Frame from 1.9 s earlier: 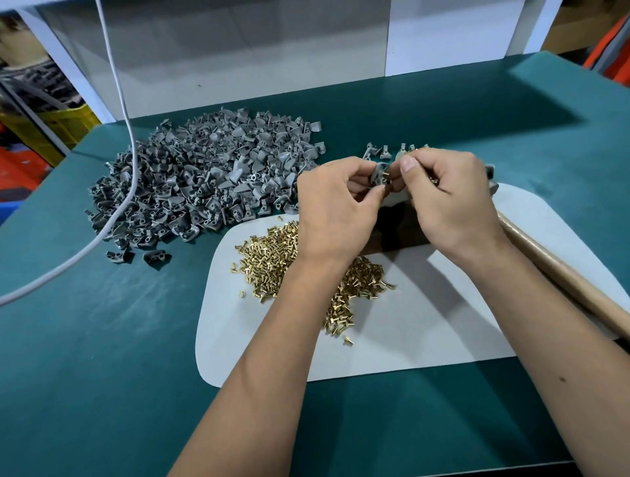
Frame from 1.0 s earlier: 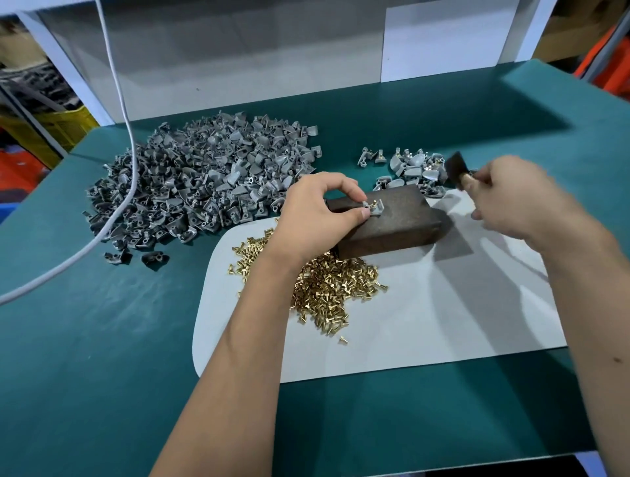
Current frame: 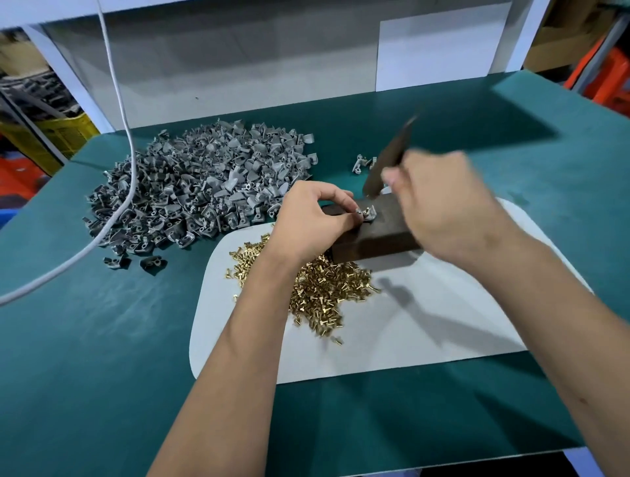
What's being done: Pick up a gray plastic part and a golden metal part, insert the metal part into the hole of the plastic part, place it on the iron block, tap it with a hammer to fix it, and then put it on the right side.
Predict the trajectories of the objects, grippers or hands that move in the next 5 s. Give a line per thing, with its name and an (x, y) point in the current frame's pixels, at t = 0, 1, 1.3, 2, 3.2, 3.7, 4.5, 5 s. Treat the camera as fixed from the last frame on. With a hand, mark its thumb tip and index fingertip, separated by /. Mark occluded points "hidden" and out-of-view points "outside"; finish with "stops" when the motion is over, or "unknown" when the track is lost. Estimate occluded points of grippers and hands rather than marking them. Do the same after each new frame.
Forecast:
hammer with wooden handle: (390, 159) (380, 175) (371, 175) (372, 175) (500, 240) stops
gray plastic clip: (368, 213) (366, 216) (366, 215) (367, 216) (387, 167) hidden hidden hidden
left hand: (358, 220)/(356, 216) (359, 221)/(356, 215) (356, 221)/(354, 217) (357, 221)/(354, 216) (329, 169)/(336, 185) (305, 166)/(312, 185) (319, 181)/(319, 176) (252, 163)/(254, 167)
right hand: (385, 168)/(397, 187) (381, 184)/(396, 205) (377, 182)/(390, 196) (376, 187)/(382, 200) (385, 167)/(390, 170) (367, 169)/(355, 166) (321, 181)/(320, 169) (332, 343)/(347, 332)

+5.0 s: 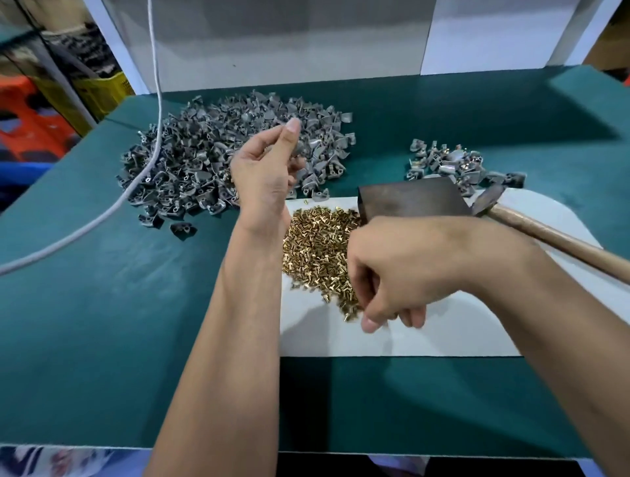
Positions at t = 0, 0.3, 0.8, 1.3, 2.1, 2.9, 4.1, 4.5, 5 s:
gray plastic clip: hidden (293, 144) (291, 145) (393, 161) (414, 170) (411, 164) (425, 163) (429, 168) (418, 165)
left hand: (296, 133)/(296, 138) (292, 134)/(293, 138) (280, 142)/(285, 135) (386, 171)/(391, 145) (404, 182)/(409, 162) (401, 171)/(406, 158) (414, 180)/(415, 166) (423, 184)/(422, 173) (424, 182)/(417, 160)
right hand: (363, 324)/(380, 315) (371, 318)/(379, 325) (354, 291)/(346, 304) (422, 168)/(429, 158) (423, 173)/(440, 164) (428, 167)/(434, 162) (441, 161)/(436, 166) (446, 168)/(440, 172) (447, 162)/(430, 165)

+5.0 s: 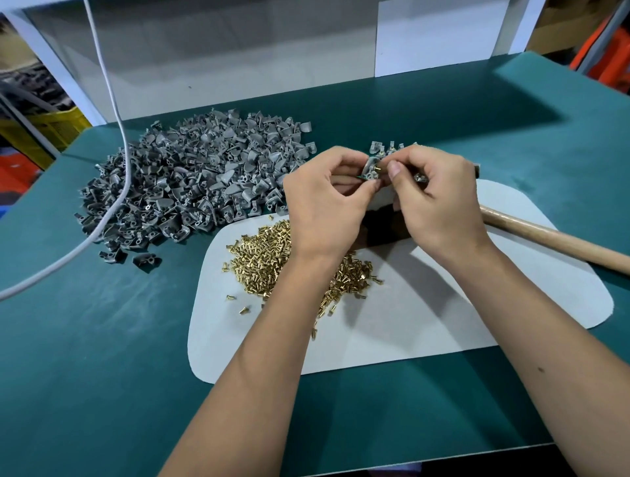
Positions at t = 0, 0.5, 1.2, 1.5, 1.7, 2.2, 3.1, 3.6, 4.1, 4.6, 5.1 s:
hammer with wooden handle: (539, 234) (454, 201) (395, 153) (380, 157) (400, 108) (381, 155) (382, 156) (410, 134) (449, 214) (534, 226) (534, 226)
gray plastic clip: (370, 170) (372, 198) (373, 198) (372, 200) (372, 197) (372, 200) (372, 200) (371, 198) (369, 193) (360, 192) (380, 163)
small brass rivet: (378, 169) hidden hidden hidden (371, 194) hidden hidden hidden hidden hidden hidden
left hand: (378, 186)/(368, 165) (366, 196)/(364, 191) (361, 203)/(360, 199) (363, 202)/(360, 198) (363, 200)/(360, 196) (364, 202)/(360, 197) (364, 204)/(363, 199) (360, 204)/(360, 201) (358, 200)/(361, 198) (350, 198)/(355, 196) (271, 172)/(268, 181)
right hand: (396, 164)/(381, 168) (455, 211)/(469, 215) (396, 156)/(409, 187) (381, 161)/(398, 185) (397, 120)/(408, 141) (384, 160)/(398, 177) (385, 167)/(401, 185) (406, 149)/(415, 169) (448, 225)/(454, 221) (355, 200)/(347, 189) (365, 165)/(392, 167)

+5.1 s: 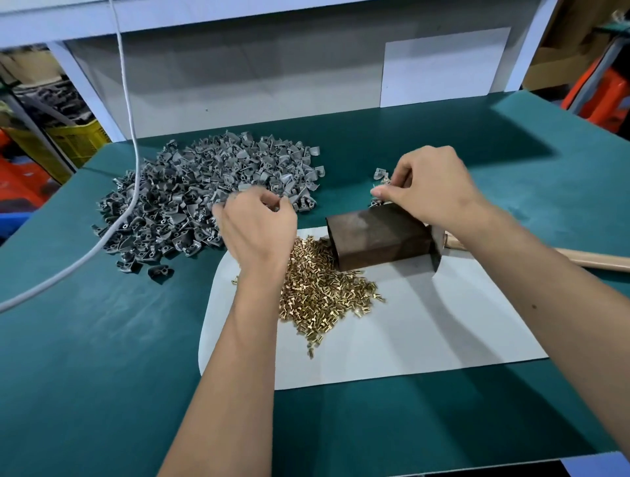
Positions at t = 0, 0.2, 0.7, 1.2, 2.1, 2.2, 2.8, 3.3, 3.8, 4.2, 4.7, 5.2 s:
gray plastic clip: hidden hidden hidden hidden (334, 194) (335, 192) (364, 198) (369, 198) (372, 202) (378, 201) (372, 202) (372, 196)
small brass rivet: hidden hidden hidden hidden hidden (407, 192) (375, 197) (374, 195) (375, 197) (376, 199) (378, 202) hidden
left hand: (283, 194)/(280, 201) (279, 230)/(280, 215) (253, 203)/(250, 199) (212, 196)/(209, 193) (331, 195)/(332, 182) (334, 196)/(337, 184) (360, 207)/(364, 188) (366, 209)/(366, 192) (367, 212)/(368, 198) (371, 209)/(372, 198) (374, 217)/(373, 194) (367, 200)/(368, 202)
right hand: (370, 190)/(396, 194) (369, 175)/(389, 166) (270, 273)/(261, 276) (247, 321)/(238, 317) (412, 185)/(402, 189) (416, 184)/(404, 187) (381, 196)/(380, 185) (379, 193)/(391, 176) (382, 201)/(395, 201) (393, 203)/(396, 206) (386, 197)/(394, 189) (381, 195)/(378, 193)

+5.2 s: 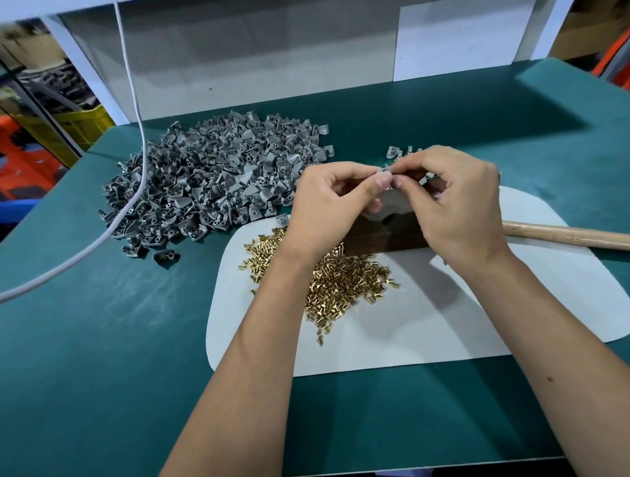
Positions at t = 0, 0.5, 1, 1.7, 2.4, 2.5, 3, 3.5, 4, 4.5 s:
gray plastic clip: (386, 174) (385, 171) (379, 182) (376, 183) (378, 180) (379, 180) (385, 171) (386, 179) (389, 184) (383, 186)
left hand: (380, 178)/(382, 181) (383, 195)/(376, 164) (383, 207)/(370, 180) (380, 207)/(366, 184) (384, 205)/(369, 180) (384, 202)/(370, 181) (384, 192)/(378, 166) (389, 203)/(376, 173) (390, 205)/(381, 178) (387, 205)/(377, 179)
right hand: (396, 173)/(392, 171) (399, 171)/(393, 173) (395, 182)/(393, 184) (399, 176)/(384, 175) (392, 175)/(388, 175) (394, 174)/(390, 174) (399, 167)/(397, 165) (398, 176)/(393, 174) (398, 179)/(393, 177) (411, 163)/(390, 177)

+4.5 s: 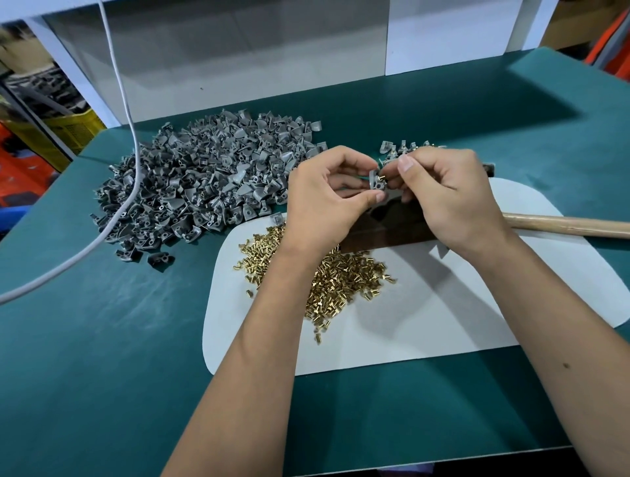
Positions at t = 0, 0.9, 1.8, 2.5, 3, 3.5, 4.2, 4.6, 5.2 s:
hammer with wooden handle: (551, 223) (471, 196) (416, 162) (406, 155) (406, 161) (425, 152) (418, 146) (416, 156) (419, 127)
gray plastic clip: (376, 181) (387, 203) stops
small brass rivet: (382, 179) (387, 198) (387, 197) hidden hidden hidden hidden hidden (386, 197)
left hand: (382, 201)/(370, 174) (376, 206)/(372, 197) (376, 210)/(374, 207) (377, 209)/(375, 206) (375, 208)/(374, 205) (380, 205)/(379, 200) (377, 208)/(374, 206) stops
right hand: (404, 157)/(383, 172) (470, 204)/(484, 208) (411, 166)/(442, 188) (401, 158)/(419, 173) (400, 170)/(407, 191) (415, 163)/(444, 187) (404, 162)/(432, 186) (403, 165)/(429, 196) (403, 144)/(432, 174)

